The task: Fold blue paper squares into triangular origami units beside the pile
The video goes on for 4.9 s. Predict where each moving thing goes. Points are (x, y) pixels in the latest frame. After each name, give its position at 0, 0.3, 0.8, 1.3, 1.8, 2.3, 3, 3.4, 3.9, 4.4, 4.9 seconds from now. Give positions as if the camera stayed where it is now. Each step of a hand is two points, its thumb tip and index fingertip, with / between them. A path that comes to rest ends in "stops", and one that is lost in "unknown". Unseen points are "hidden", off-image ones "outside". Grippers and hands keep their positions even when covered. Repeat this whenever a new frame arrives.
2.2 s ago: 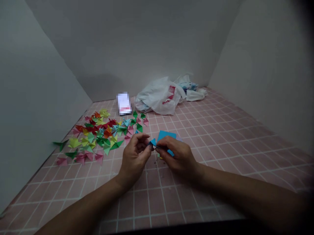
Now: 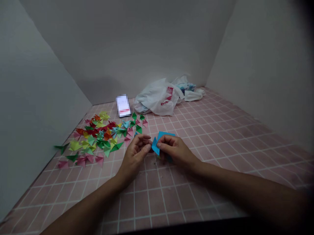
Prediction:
left hand: (152, 145)/(150, 139) (156, 150)/(154, 145) (155, 146)/(153, 144) (154, 148)/(151, 147) (152, 149)/(149, 148) (154, 147)/(147, 144) (155, 145)/(154, 153) (155, 146)/(153, 155) (157, 148)/(157, 153) (155, 147)/(156, 153) (158, 152)/(157, 152)

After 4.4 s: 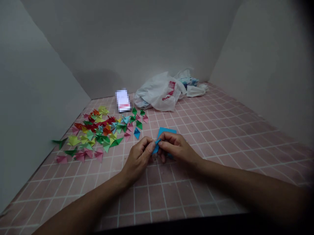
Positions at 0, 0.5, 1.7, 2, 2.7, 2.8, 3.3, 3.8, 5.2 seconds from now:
folded blue origami paper: (156, 146) (153, 146) (153, 148) (154, 148) (157, 145) (157, 146) (157, 143) (155, 142) (157, 139)
right hand: (157, 144)/(160, 146) (156, 141)/(161, 148) (154, 146)/(158, 148) (156, 141)/(161, 147) (157, 140)/(162, 147) (157, 140)/(162, 146) (158, 136)/(164, 146) (155, 142)/(153, 141) (155, 144)/(162, 148)

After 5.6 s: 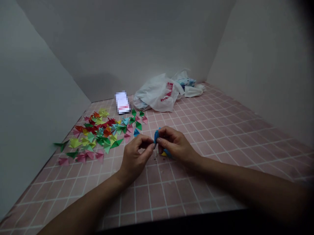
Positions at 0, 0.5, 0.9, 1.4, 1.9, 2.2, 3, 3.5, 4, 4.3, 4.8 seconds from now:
folded blue origami paper: (156, 137) (153, 140) (153, 148) (153, 149) (153, 150) (153, 149) (151, 141) (150, 147) (152, 147) (155, 148) (154, 143)
left hand: (154, 145)/(154, 145) (151, 142)/(150, 140) (154, 142)/(153, 145) (150, 139)/(149, 145) (152, 140)/(149, 147) (152, 139)/(148, 146) (155, 142)/(151, 149) (149, 138)/(148, 148) (154, 140)/(152, 148) (158, 144)/(153, 151) (156, 142)/(153, 148)
right hand: (155, 140)/(158, 141) (153, 141)/(156, 143) (152, 144)/(155, 147) (153, 147)/(157, 150) (153, 143)/(156, 150) (151, 148)/(155, 152) (151, 147)/(157, 151) (149, 151)/(155, 155) (152, 144)/(158, 149) (153, 141)/(157, 146) (156, 133)/(161, 141)

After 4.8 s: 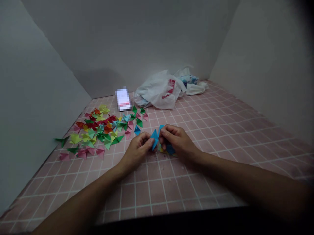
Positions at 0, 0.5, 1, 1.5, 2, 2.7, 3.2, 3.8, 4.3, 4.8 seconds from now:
folded blue origami paper: (155, 140) (156, 140) (157, 138) (157, 136) (161, 133) (154, 137) stops
left hand: (157, 139)/(154, 145) (161, 142)/(155, 148) (159, 141)/(154, 145) (158, 138)/(152, 146) (155, 139)/(152, 139) (151, 138)/(150, 137) stops
right hand: (157, 130)/(162, 138) (155, 135)/(162, 140) (157, 133)/(163, 138) (159, 130)/(164, 137) (162, 125)/(167, 133) (157, 134)/(159, 134) (155, 138)/(158, 134) (155, 137)/(158, 135) (155, 137)/(158, 134) (156, 137)/(158, 132)

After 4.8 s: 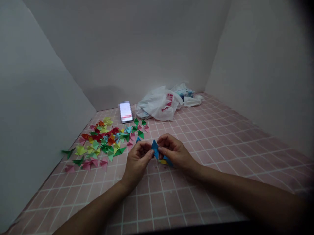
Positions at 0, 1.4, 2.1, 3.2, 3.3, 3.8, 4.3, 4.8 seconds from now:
left hand: (155, 151)/(152, 148) (156, 150)/(156, 147) (156, 150)/(153, 150) (157, 153)/(156, 153) stops
right hand: (157, 149)/(158, 145) (156, 150)/(158, 148) (157, 151)/(160, 152) (159, 148)/(161, 151) (158, 149)/(159, 153) (157, 149)/(158, 153) stops

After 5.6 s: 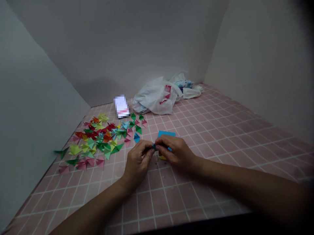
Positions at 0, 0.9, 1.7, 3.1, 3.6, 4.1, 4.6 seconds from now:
left hand: (153, 149)/(156, 149) (154, 149)/(153, 145) (153, 149)/(154, 145) (156, 151)/(157, 153) (158, 154)/(160, 155) (155, 150)/(156, 147) (154, 150)/(157, 147)
right hand: (157, 146)/(157, 151) (159, 147)/(160, 151) (159, 144)/(160, 146) (161, 146)/(162, 147) (164, 147)/(161, 144) (157, 147)/(159, 141) (159, 150)/(158, 145)

